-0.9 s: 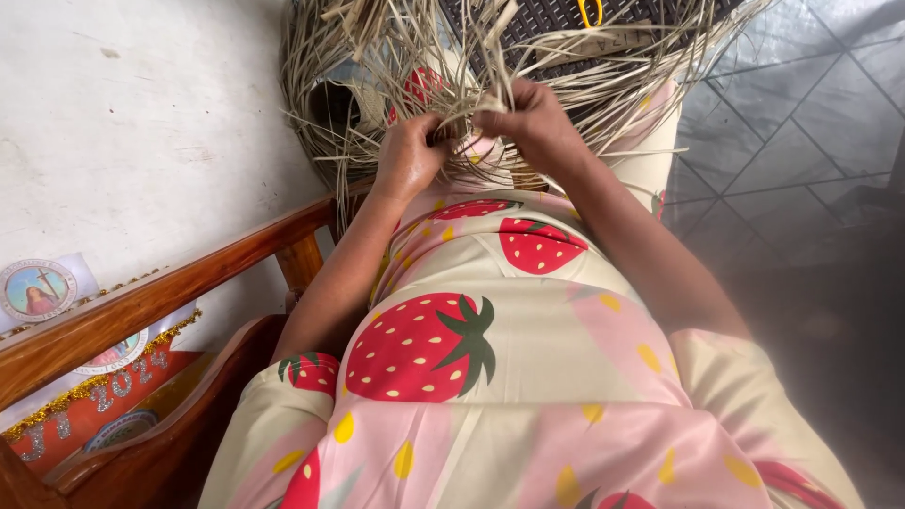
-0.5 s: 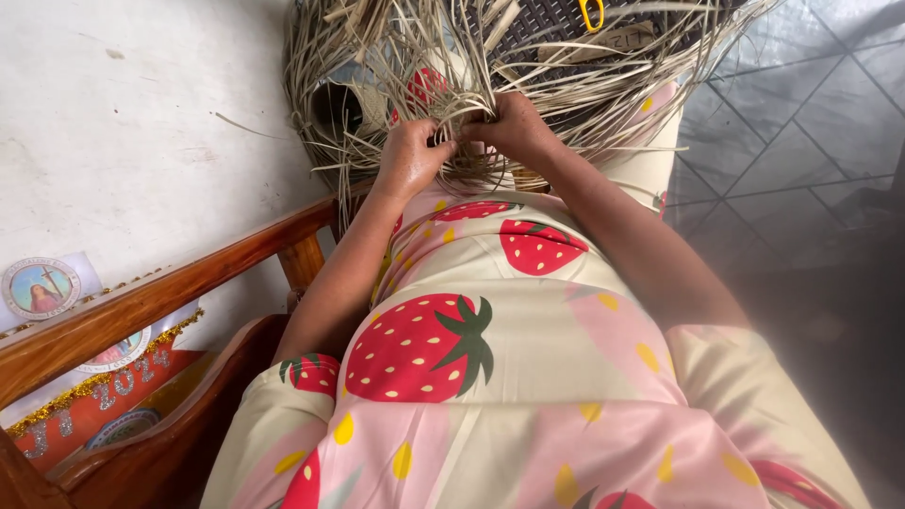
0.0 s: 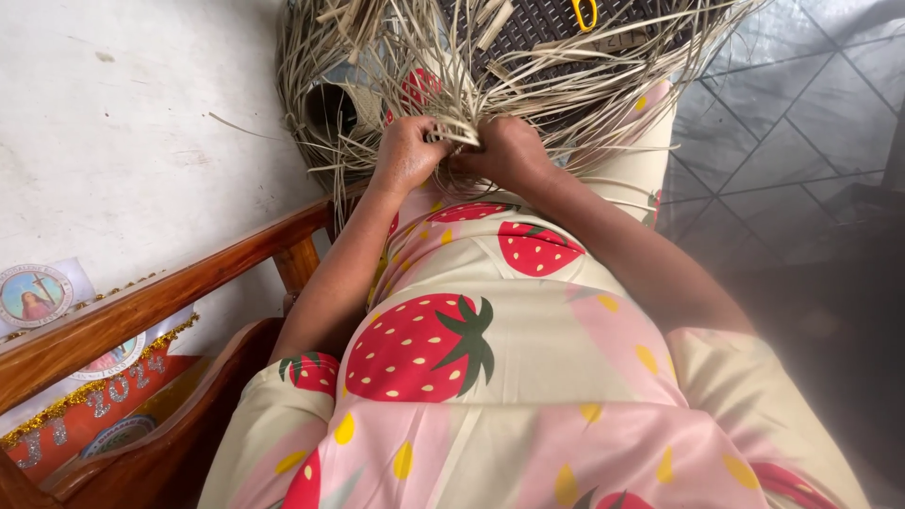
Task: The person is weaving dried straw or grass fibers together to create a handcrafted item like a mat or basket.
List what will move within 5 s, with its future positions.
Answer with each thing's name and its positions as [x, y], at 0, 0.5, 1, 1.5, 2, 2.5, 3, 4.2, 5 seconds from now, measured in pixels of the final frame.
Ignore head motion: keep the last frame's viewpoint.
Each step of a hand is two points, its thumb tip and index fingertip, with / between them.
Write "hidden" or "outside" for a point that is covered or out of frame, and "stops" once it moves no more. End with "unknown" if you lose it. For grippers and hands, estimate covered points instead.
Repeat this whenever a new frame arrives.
left hand: [455, 134]/[425, 150] [451, 146]/[448, 139] [452, 140]/[435, 154] [455, 135]/[452, 145] [450, 144]/[426, 150] [447, 146]/[448, 141] [447, 146]/[436, 150] [447, 145]/[440, 148] [443, 143]/[441, 132]
right hand: [456, 157]/[484, 152] [458, 159]/[461, 163] [462, 141]/[473, 137] [455, 153]/[477, 144] [458, 138]/[474, 134] [471, 145]/[471, 139] [473, 154]/[483, 154] [538, 90]/[530, 94] [450, 163]/[461, 159]

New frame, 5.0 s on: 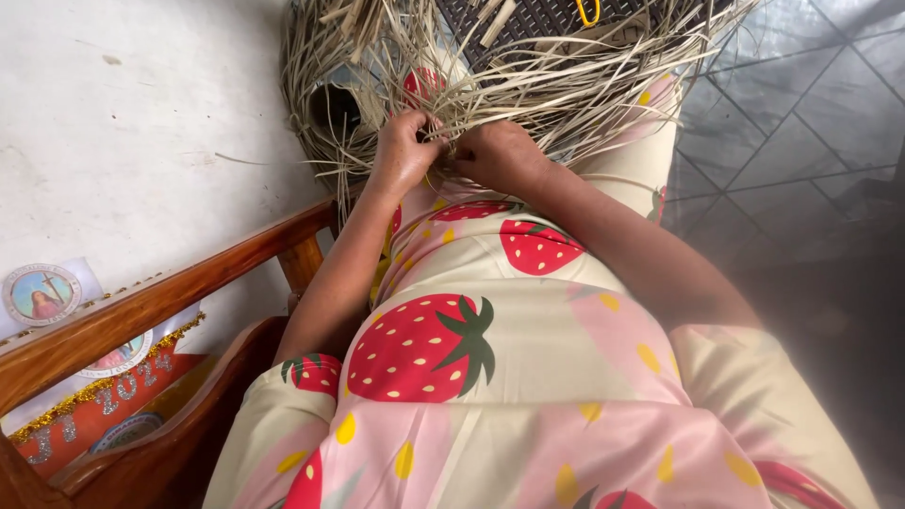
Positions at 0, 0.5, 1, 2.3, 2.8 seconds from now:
left hand: [446, 143]/[443, 133] [446, 142]/[450, 135] [445, 144]/[445, 120] [451, 138]/[448, 144] [449, 147]/[438, 152]
right hand: [453, 163]/[463, 159] [462, 147]/[468, 155] [462, 142]/[458, 136] [466, 146]/[468, 142] [454, 145]/[457, 149]

